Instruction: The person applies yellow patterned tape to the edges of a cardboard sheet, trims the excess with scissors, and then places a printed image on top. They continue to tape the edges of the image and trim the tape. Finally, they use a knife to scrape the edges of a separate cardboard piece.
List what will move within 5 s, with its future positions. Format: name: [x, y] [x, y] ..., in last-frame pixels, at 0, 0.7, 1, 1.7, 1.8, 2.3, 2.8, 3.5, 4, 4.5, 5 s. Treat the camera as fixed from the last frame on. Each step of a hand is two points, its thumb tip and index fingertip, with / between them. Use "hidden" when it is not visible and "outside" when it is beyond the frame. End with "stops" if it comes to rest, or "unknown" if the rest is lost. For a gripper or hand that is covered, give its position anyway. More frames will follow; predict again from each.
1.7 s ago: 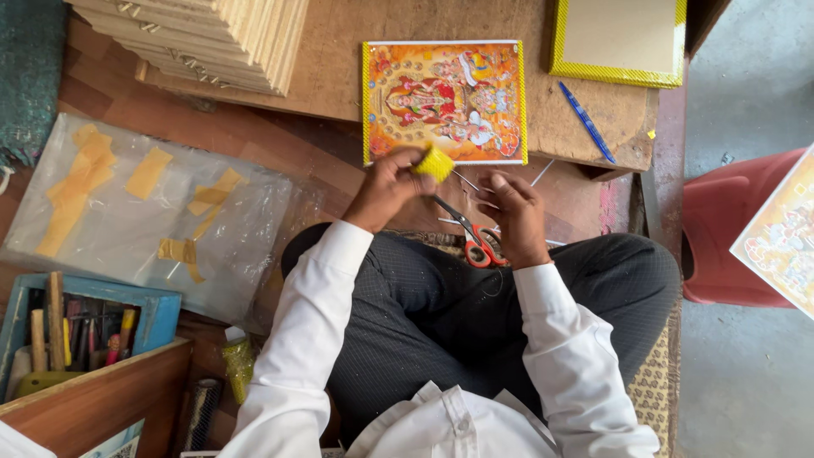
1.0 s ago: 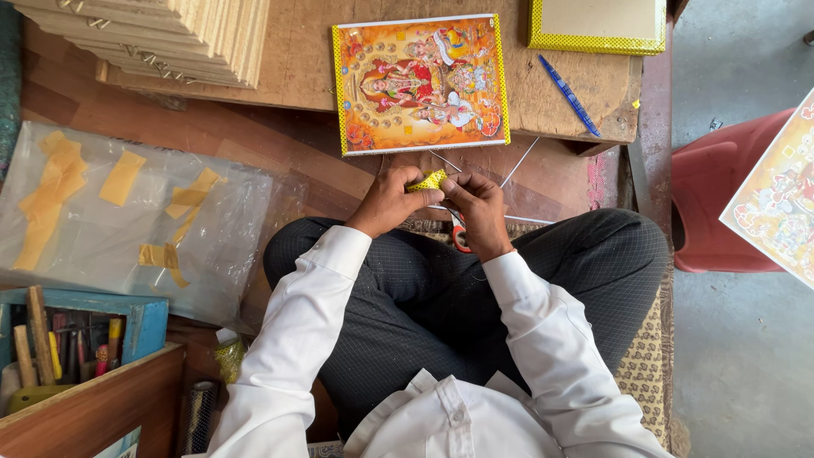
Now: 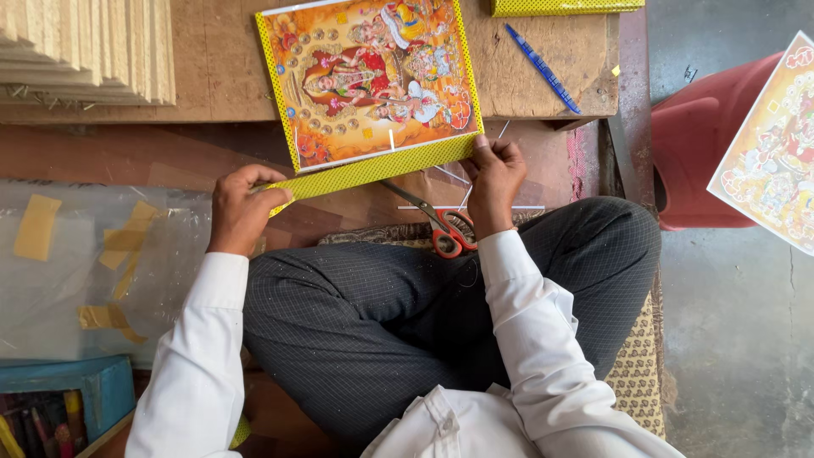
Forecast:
yellow patterned tape roll: [271, 201] [284, 194] [285, 194] [287, 195] [287, 196] [293, 191] [295, 192] [292, 190] [289, 186] stops
left hand: [290, 188]/[278, 179] [300, 175]/[291, 173] [301, 175]/[292, 174] [301, 177]/[292, 173] [301, 176]/[294, 172] [304, 171]/[299, 173] [304, 171]/[299, 173] [304, 171]/[300, 171] [308, 166]/[306, 166] stops
right hand: [485, 128]/[484, 140] [487, 126]/[485, 138] [487, 127]/[484, 138] [488, 126]/[486, 136] [491, 124]/[490, 134] [492, 123]/[493, 137] [492, 122]/[492, 136] [490, 125]/[497, 128] [494, 113]/[498, 107] [346, 208]/[341, 164] [451, 169]/[474, 129]

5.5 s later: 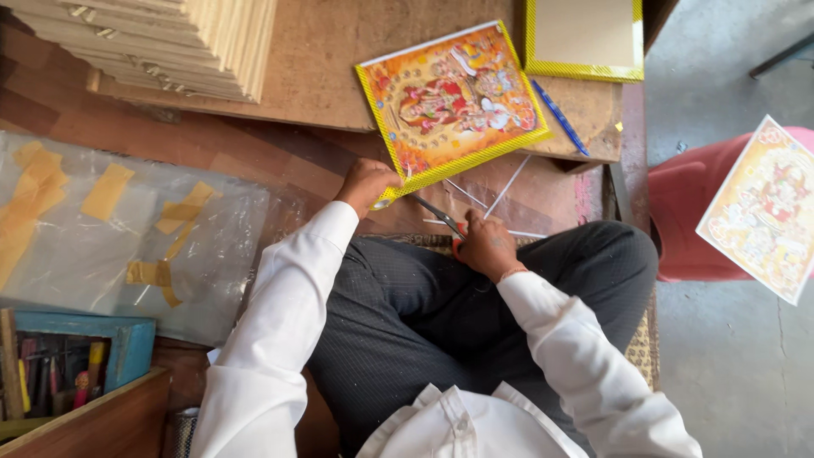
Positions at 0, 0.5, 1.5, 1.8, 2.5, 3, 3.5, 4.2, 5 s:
deity picture board with yellow border: [453, 104] [453, 102] [454, 105] [453, 105] [452, 108] [454, 134] [442, 157] [457, 156] [456, 155]
yellow patterned tape roll: [384, 198] [384, 203] [382, 204] [369, 179] [312, 103] stops
orange-handled scissors: [453, 225] [449, 277] [424, 240] [423, 250] [457, 224] stops
left hand: [403, 175]/[400, 179] [400, 181]/[397, 185] [398, 182]/[398, 183] [378, 154]/[377, 157] [400, 143]/[386, 145] [408, 193]/[412, 198] [404, 135]/[383, 111] [380, 135]/[382, 136] [384, 130]/[383, 141]
right hand: [455, 237]/[466, 215] [460, 283]/[441, 282] [429, 256]/[423, 241] [435, 272]/[432, 243] [464, 175]/[475, 173] [477, 161]/[479, 147] [476, 152]/[467, 142] [540, 155]/[537, 156] [539, 142]/[559, 125]

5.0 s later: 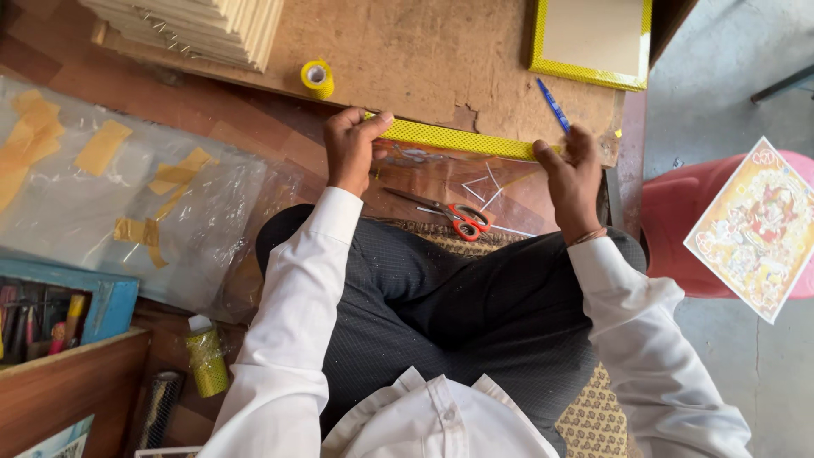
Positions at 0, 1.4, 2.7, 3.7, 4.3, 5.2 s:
deity picture board with yellow border: [455, 145] [459, 146] [450, 154] [454, 145] [450, 144] [446, 128]
left hand: [386, 112]/[384, 123] [386, 117]/[384, 124] [456, 146]/[459, 146] [392, 98]/[380, 109] [377, 39]/[364, 72] [395, 168]/[380, 168]
right hand: [538, 139]/[559, 125] [442, 142]/[444, 132] [477, 163]/[476, 145] [555, 125]/[550, 114] [543, 137]/[519, 143] [527, 104]/[505, 113]

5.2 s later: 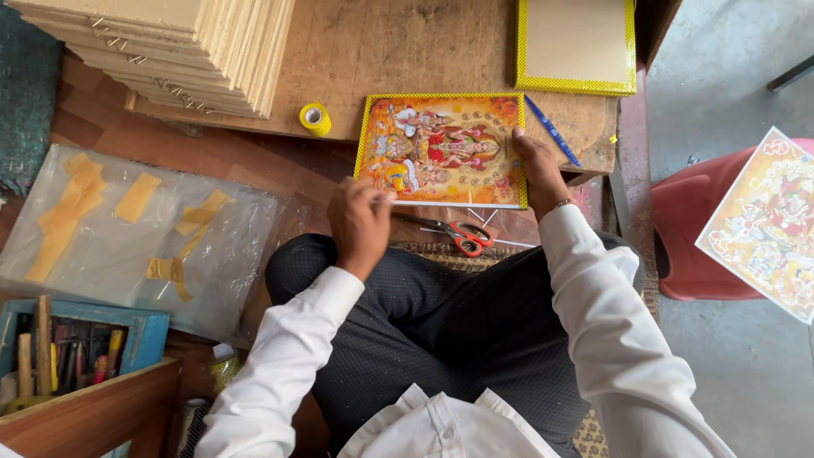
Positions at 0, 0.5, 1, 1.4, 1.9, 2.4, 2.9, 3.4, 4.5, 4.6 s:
deity picture board with yellow border: [443, 150] [435, 129] [439, 131] [435, 129] [434, 128] [431, 125] stops
yellow patterned tape roll: [315, 120] [315, 120] [315, 120] [315, 120] [315, 120] [315, 120] [315, 120] [352, 124] [423, 208] [421, 204]
left hand: [393, 193]/[379, 195] [364, 163]/[369, 165] [359, 171]/[377, 177] [402, 176]/[407, 180] [414, 183]/[409, 186] [406, 179]/[404, 179] [346, 154]/[319, 130] [361, 143]/[353, 128] [430, 231]/[424, 211] [428, 229]/[422, 208]
right hand: [516, 121]/[496, 131] [420, 144]/[439, 81] [392, 212]/[387, 156] [415, 241]/[413, 236] [463, 189]/[460, 195] [460, 180]/[459, 188] [444, 190]/[442, 198] [417, 227]/[416, 220] [455, 200]/[439, 199] [450, 203]/[435, 198]

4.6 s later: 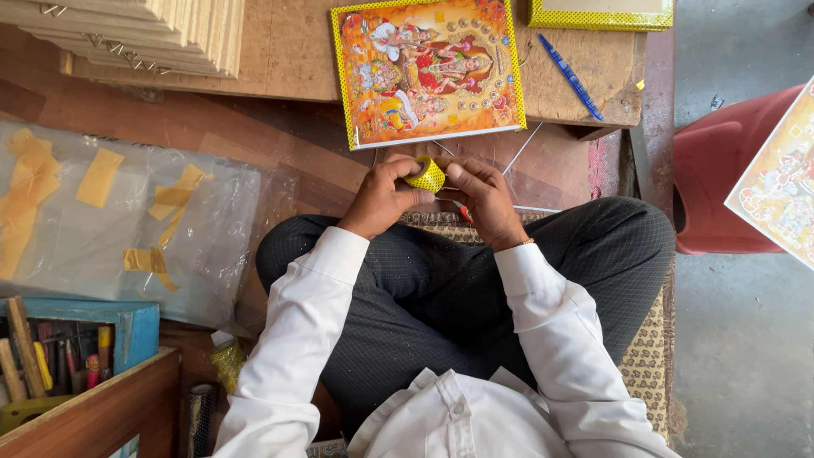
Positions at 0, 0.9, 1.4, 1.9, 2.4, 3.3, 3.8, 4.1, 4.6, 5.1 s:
yellow patterned tape roll: [425, 176] [423, 160] [427, 161] [433, 174] [433, 184] [431, 179] [338, 170] stops
left hand: [432, 199]/[424, 175] [416, 175]/[420, 167] [419, 176]/[423, 169] [429, 184]/[426, 179] [438, 189]/[436, 169] [443, 191]/[426, 192] [368, 174]/[329, 180] [354, 162]/[348, 163] stops
right hand: [455, 169]/[438, 163] [442, 175]/[439, 170] [447, 174]/[442, 171] [456, 170]/[449, 172] [463, 162]/[454, 159] [464, 164]/[463, 170] [532, 131]/[532, 143] stops

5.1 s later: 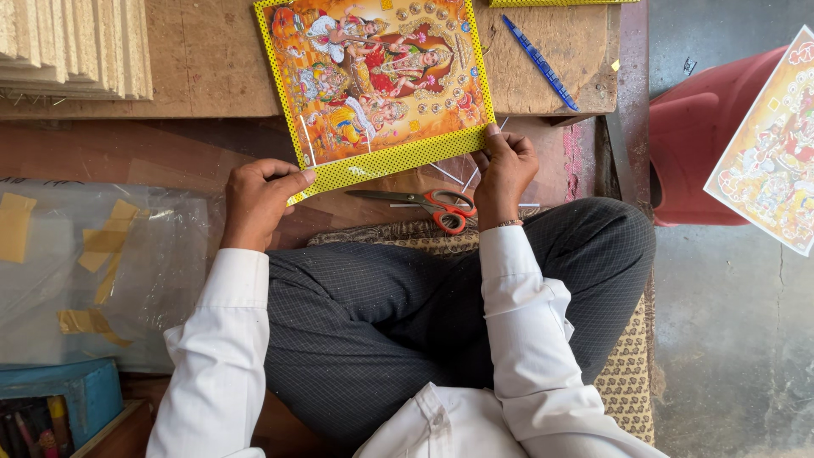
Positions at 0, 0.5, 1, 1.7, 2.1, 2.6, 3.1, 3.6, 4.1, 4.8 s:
yellow patterned tape roll: [294, 193] [301, 193] [303, 187] [302, 193] [294, 208] [306, 203] [308, 190] [314, 200] [305, 208] [311, 193]
left hand: [309, 172]/[299, 174] [319, 182]/[305, 173] [318, 170]/[309, 168] [314, 172]/[306, 174] [315, 187]/[316, 185] [318, 182]/[308, 186] [318, 170]/[307, 174] [336, 194]/[325, 194] [325, 194]/[315, 195] [322, 176]/[309, 177]
right hand: [497, 123]/[497, 134] [500, 120]/[504, 132] [503, 122]/[506, 136] [500, 123]/[512, 126] [499, 122]/[498, 116] [502, 120]/[501, 113] [500, 120]/[502, 112] [430, 124]/[423, 36] [433, 124]/[421, 38] [444, 124]/[424, 39]

